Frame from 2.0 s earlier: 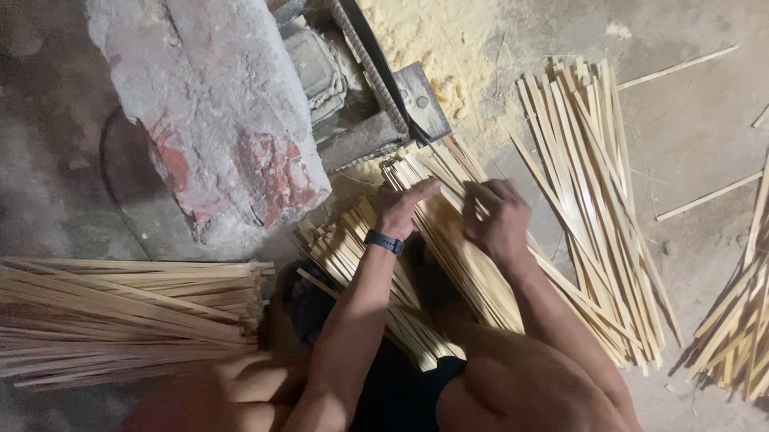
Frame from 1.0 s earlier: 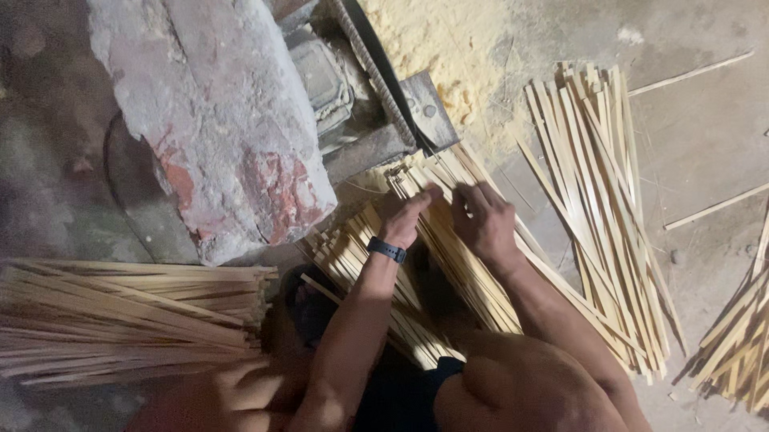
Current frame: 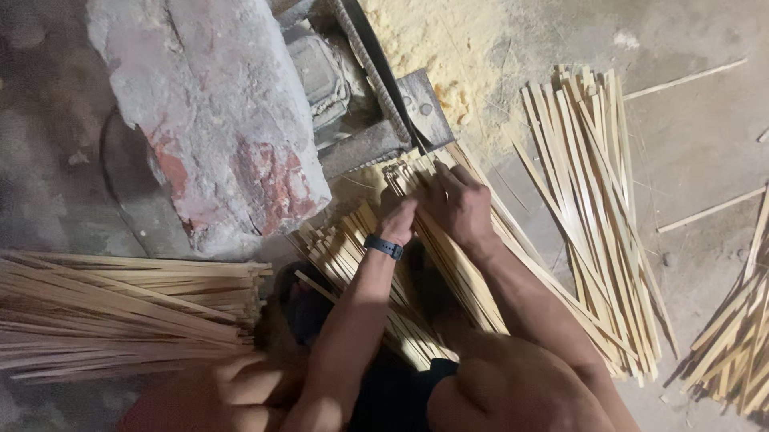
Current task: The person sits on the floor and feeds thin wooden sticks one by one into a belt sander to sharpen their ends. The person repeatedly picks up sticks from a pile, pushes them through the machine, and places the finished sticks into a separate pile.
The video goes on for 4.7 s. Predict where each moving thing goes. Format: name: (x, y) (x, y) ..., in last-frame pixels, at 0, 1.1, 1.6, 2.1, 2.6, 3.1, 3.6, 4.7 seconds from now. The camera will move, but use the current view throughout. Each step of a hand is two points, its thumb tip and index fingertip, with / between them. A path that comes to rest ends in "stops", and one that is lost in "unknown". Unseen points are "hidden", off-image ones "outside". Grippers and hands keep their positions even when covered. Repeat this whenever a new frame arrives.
right hand: (429, 186)/(437, 162) (442, 181)/(439, 174) (462, 222)/(458, 206) (464, 202)/(457, 194) (437, 192)/(437, 175) (474, 223)/(468, 214) (430, 183)/(434, 164) (464, 206)/(462, 190)

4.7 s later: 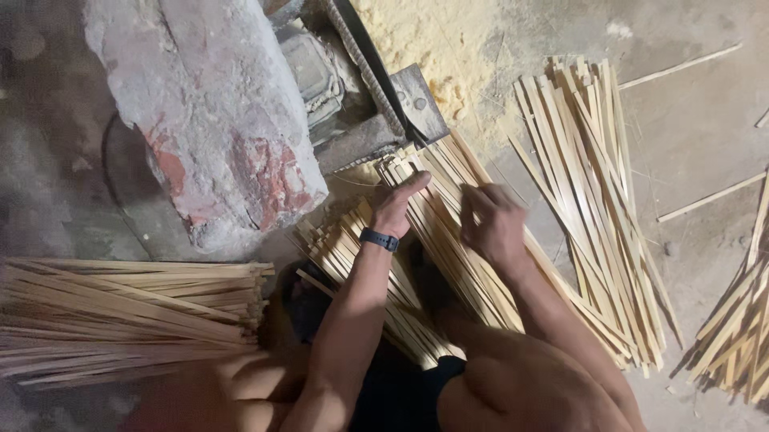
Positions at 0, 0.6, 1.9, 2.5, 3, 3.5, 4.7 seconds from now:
right hand: (460, 199)/(457, 183) (428, 173)/(428, 169) (466, 215)/(460, 199) (461, 199)/(457, 187) (463, 201)/(460, 192) (435, 179)/(431, 163) (453, 195)/(449, 186)

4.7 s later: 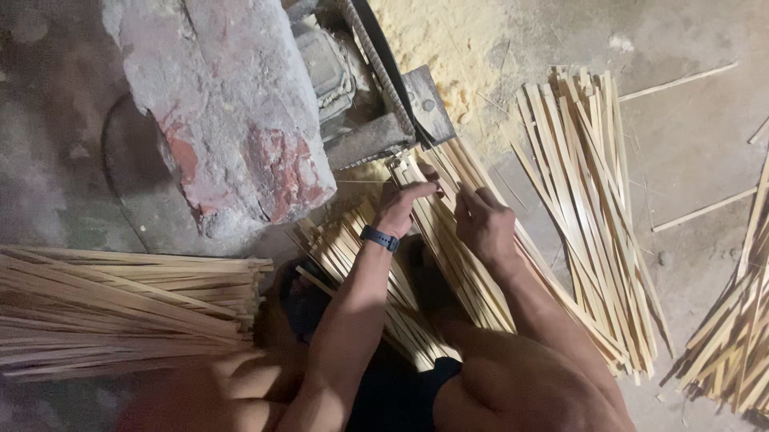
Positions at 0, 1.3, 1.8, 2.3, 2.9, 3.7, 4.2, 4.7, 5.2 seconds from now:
thin wooden stick: hidden hidden hidden hidden hidden hidden (505, 239) (505, 219) (523, 206)
left hand: (429, 190)/(430, 179) (425, 180)/(426, 179) (416, 185)/(421, 187) (427, 188)/(432, 187) (432, 190)/(437, 184) (413, 193)/(415, 187) (423, 191)/(427, 186) (432, 189)/(435, 183) (421, 185)/(427, 179)
right hand: (460, 196)/(457, 186) (473, 205)/(471, 193) (432, 177)/(436, 158) (460, 189)/(457, 181) (464, 225)/(460, 204) (484, 216)/(481, 207) (440, 179)/(442, 166) (461, 222)/(465, 204) (468, 201)/(466, 187)

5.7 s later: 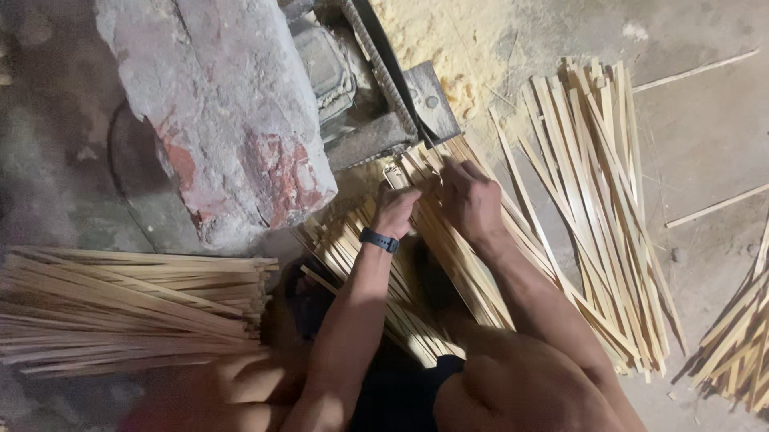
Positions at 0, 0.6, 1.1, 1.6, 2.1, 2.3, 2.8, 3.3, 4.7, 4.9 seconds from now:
left hand: (425, 186)/(432, 181) (427, 183)/(428, 182) (439, 182)/(431, 188) (423, 191)/(417, 196) (433, 187)/(439, 182) (429, 185)/(435, 180) (443, 188)/(429, 195) (432, 189)/(421, 195) (434, 191)/(437, 185) (437, 186)/(440, 181)
right hand: (451, 176)/(445, 165) (456, 181)/(453, 168) (474, 216)/(474, 199) (448, 180)/(446, 166) (472, 205)/(467, 196) (459, 182)/(455, 168) (472, 215)/(472, 201) (452, 179)/(448, 164) (472, 200)/(466, 183) (469, 212)/(463, 197)

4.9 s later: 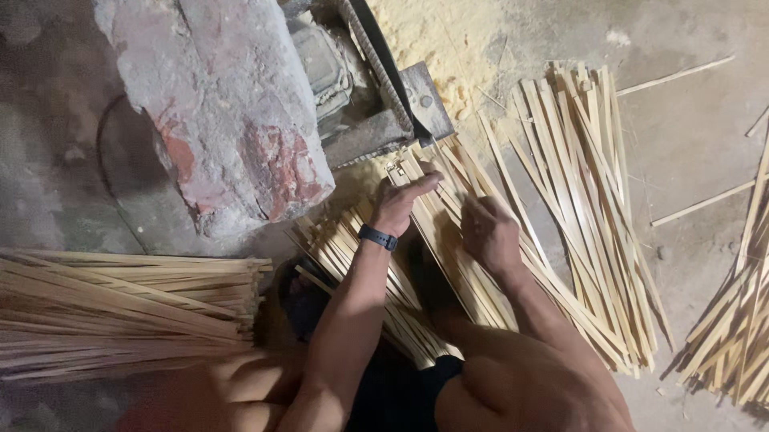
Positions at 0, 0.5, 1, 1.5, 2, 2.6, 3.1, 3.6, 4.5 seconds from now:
left hand: (433, 185)/(436, 180) (424, 187)/(429, 182) (431, 185)/(430, 181) (426, 184)/(432, 178) (435, 182)/(437, 177) (434, 191)/(417, 190) (421, 189)/(422, 190) (437, 186)/(437, 180) (428, 193)/(431, 190)
right hand: (466, 209)/(460, 194) (438, 176)/(436, 161) (459, 221)/(457, 216) (441, 171)/(439, 166) (465, 209)/(459, 203) (470, 212)/(470, 196) (446, 175)/(441, 171) (463, 212)/(462, 199) (458, 192)/(454, 186)

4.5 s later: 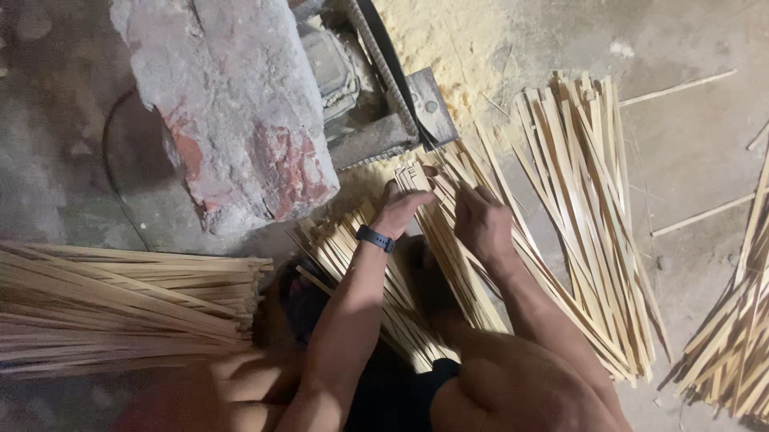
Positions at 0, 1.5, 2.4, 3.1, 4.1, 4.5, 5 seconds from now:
left hand: (429, 194)/(433, 192) (439, 187)/(410, 182) (436, 188)/(438, 180) (436, 186)/(443, 180) (435, 188)/(422, 180) (427, 190)/(412, 185) (422, 200)/(406, 185)
right hand: (460, 194)/(456, 188) (468, 223)/(465, 207) (467, 216)/(467, 206) (468, 220)/(465, 208) (460, 199)/(456, 189) (474, 200)/(467, 187) (447, 181)/(443, 162)

